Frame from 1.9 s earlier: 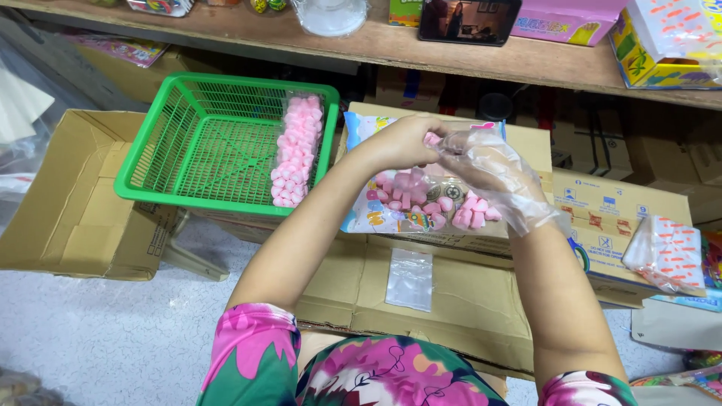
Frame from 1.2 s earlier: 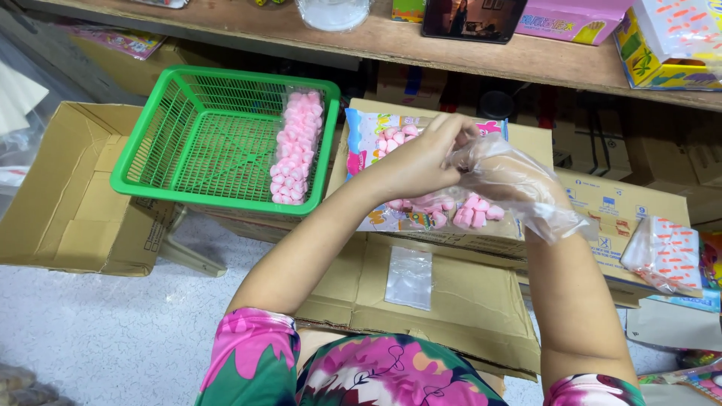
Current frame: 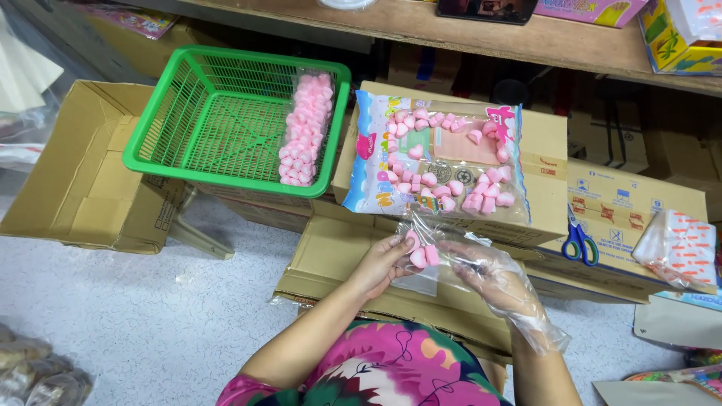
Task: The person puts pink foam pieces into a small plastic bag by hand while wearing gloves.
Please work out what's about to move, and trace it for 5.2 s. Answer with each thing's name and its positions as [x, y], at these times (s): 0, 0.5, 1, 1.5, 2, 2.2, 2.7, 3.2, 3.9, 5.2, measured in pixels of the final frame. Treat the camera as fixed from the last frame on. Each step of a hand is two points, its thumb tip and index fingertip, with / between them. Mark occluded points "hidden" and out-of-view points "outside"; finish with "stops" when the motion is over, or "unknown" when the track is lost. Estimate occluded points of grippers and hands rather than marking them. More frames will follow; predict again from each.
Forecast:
small clear plastic bag: [429, 248] [433, 252] [432, 253] [427, 256] [426, 254] [428, 255] [427, 252] [425, 248] [412, 235] [413, 235]
first handful of pink foam hearts: [421, 251] [426, 253] [422, 254] [418, 256] [416, 252] [418, 255] [416, 251] [416, 246] [400, 237] [403, 235]
left hand: [414, 244]/[418, 241] [425, 261]/[422, 239] [426, 253]/[420, 241] [428, 246]/[430, 250] [416, 264]/[425, 243] [416, 259]/[425, 244] [414, 253]/[422, 235] [414, 248]/[425, 232] [409, 247]/[415, 221] [403, 226]/[411, 224]
right hand: [446, 261]/[440, 250] [458, 272]/[448, 254] [446, 269]/[444, 253] [436, 275]/[442, 254] [433, 270]/[438, 251] [430, 267]/[433, 249] [436, 258]/[428, 246] [446, 254]/[431, 248] [462, 231]/[447, 222] [425, 248]/[401, 237]

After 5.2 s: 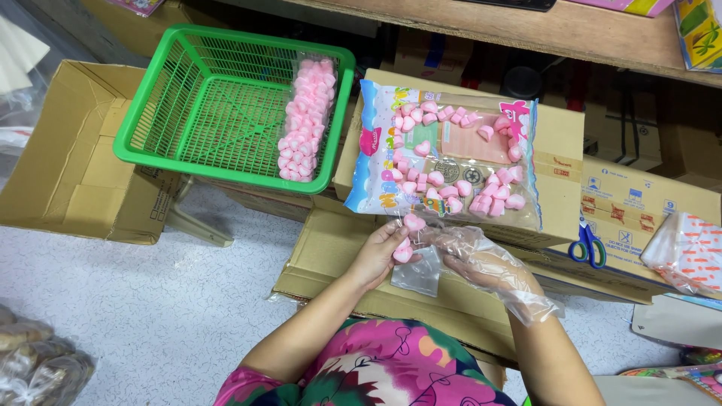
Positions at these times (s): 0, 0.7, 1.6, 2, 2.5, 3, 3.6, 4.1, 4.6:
small clear plastic bag: [417, 239] [416, 238] [412, 237] [398, 234] [374, 231] [391, 207] [404, 198] [418, 216] [429, 230]
first handful of pink foam hearts: [407, 238] [406, 237] [397, 237] [383, 233] [362, 233] [379, 212] [385, 207] hidden hidden
second handful of pink foam hearts: hidden hidden hidden hidden [448, 182] [464, 159] [397, 192] [427, 206] [435, 228]
left hand: [407, 227]/[415, 224] [409, 223]/[414, 222] [411, 227]/[416, 221] [378, 212]/[395, 214] [350, 214]/[372, 214] [361, 194]/[383, 191] [369, 189]/[386, 187] [416, 213]/[418, 209] [432, 230]/[426, 219]
right hand: [431, 257]/[405, 243] [426, 254]/[405, 236] [436, 259]/[414, 236] [487, 209]/[476, 188] [443, 194]/[430, 178] [464, 172]/[458, 149] [454, 169]/[445, 157] [446, 213]/[443, 202] [443, 231]/[441, 209]

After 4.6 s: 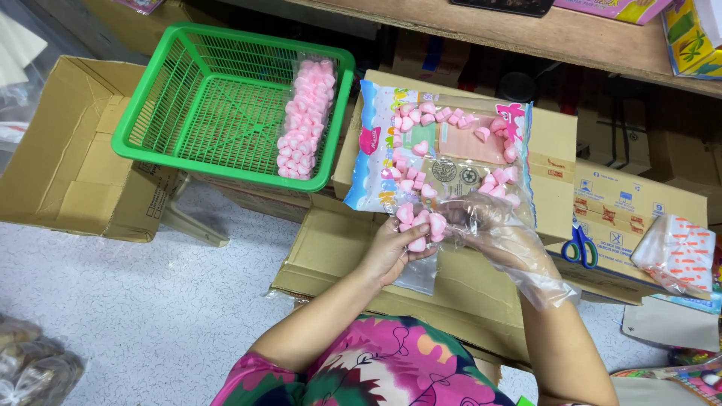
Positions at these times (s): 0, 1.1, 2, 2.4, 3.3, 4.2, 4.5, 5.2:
small clear plastic bag: [426, 226] [429, 229] [428, 236] [426, 234] [426, 234] [425, 243] [402, 231] [351, 210]
left hand: [429, 225]/[424, 216] [429, 218]/[423, 216] [430, 223]/[427, 228] [431, 221]/[428, 224] [430, 215]/[428, 226] [433, 226]/[435, 229] [393, 215]/[406, 211] [329, 189]/[338, 213]
right hand: [440, 226]/[439, 205] [455, 245]/[437, 240] [451, 238]/[441, 212] [447, 234]/[451, 225] [457, 234]/[444, 220] [472, 237]/[460, 240] [516, 175]/[490, 166] [423, 191]/[421, 172]

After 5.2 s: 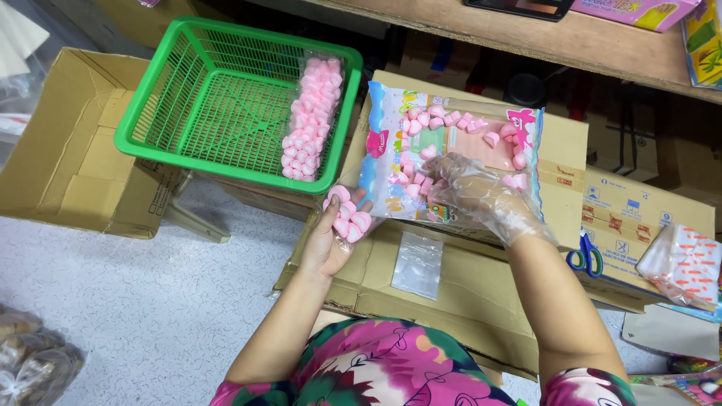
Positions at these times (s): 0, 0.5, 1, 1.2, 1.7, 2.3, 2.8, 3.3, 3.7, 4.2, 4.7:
small clear plastic bag: [357, 214] [375, 213] [395, 208] [399, 209] [411, 221] [413, 217] [413, 218] [411, 215] [410, 217] [412, 216] [419, 219]
third handful of pink foam hearts: [430, 183] [451, 154] [407, 193] [410, 198] [427, 217] [425, 225] [427, 223] [432, 217] hidden hidden hidden
left hand: [335, 192]/[343, 217] [355, 200]/[372, 208] [376, 197]/[388, 200] [387, 209]/[391, 194] [412, 217]/[403, 202] [411, 216]/[400, 193] [416, 222]/[402, 194] [412, 214]/[398, 192] [416, 215]/[400, 192] [419, 214]/[402, 190] [419, 213]/[407, 196]
right hand: [429, 196]/[427, 176] [452, 162]/[447, 147] [447, 173]/[431, 164] [447, 183]/[439, 178] [429, 230]/[422, 207] [444, 222]/[439, 218] [426, 218]/[423, 207] [441, 217]/[439, 201] [429, 223]/[430, 209] [437, 221]/[435, 211] [444, 220]/[449, 215]

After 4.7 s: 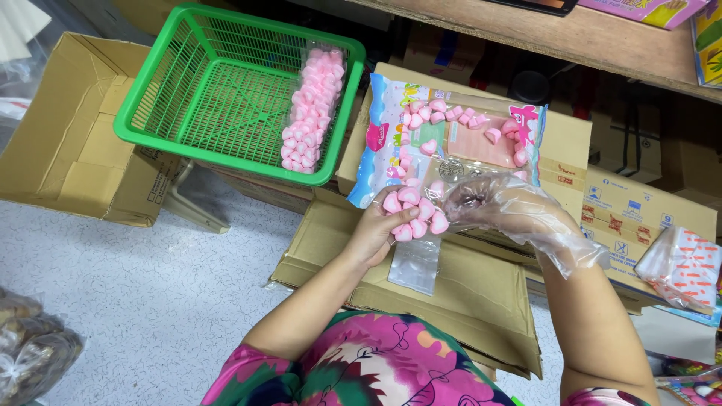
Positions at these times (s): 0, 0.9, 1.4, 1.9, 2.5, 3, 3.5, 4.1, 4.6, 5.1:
small clear plastic bag: [420, 213] [425, 223] [425, 225] [377, 208] [360, 214] [368, 213] [392, 202] [404, 208] [415, 216] [419, 224]
fourth handful of pink foam hearts: [429, 113] [429, 113] [429, 113] [429, 113] [434, 106] [436, 116] [454, 155] [423, 198] [435, 209] [435, 221]
left hand: [420, 208]/[409, 190] [426, 215]/[417, 211] [422, 211]/[417, 211] [352, 200]/[380, 189] [333, 204]/[362, 192] [340, 204]/[368, 194] [357, 189]/[389, 179] [358, 191]/[399, 179] [371, 195]/[414, 182] [401, 207]/[422, 195]
right hand: [445, 215]/[450, 210] [467, 214]/[457, 197] [470, 213]/[459, 206] [430, 156]/[430, 135] [416, 133]/[421, 119] [420, 114]/[426, 118] [454, 170]/[457, 140] [452, 187]/[452, 172] [452, 217]/[452, 204] [439, 229]/[434, 212]

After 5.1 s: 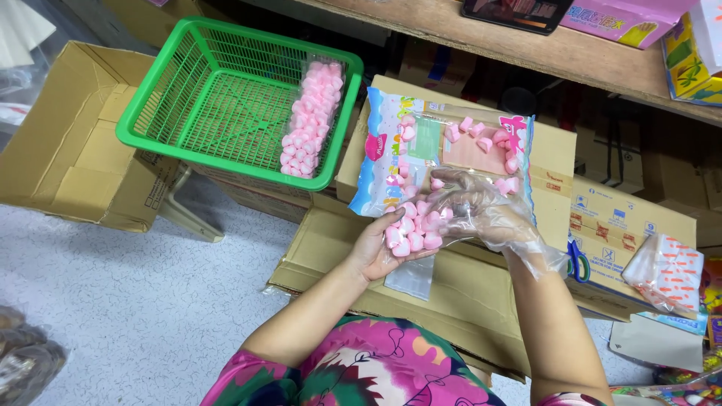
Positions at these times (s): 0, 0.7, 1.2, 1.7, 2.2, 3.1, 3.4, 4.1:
small clear plastic bag: [420, 227] [420, 219] [418, 221] [419, 222] [420, 222] [414, 220] [420, 208] [433, 184]
left hand: [402, 210]/[421, 199] [392, 203]/[417, 189] [390, 205]/[414, 187] [393, 210]/[420, 194] [393, 206]/[423, 201] [382, 212]/[409, 189] [426, 189]/[430, 178] [428, 146]/[437, 142]
right hand: [440, 230]/[434, 215] [459, 222]/[455, 215] [449, 228]/[451, 211] [435, 206]/[439, 190] [452, 209]/[456, 203] [443, 210]/[447, 204] [440, 180]/[439, 156] [426, 215]/[439, 186]

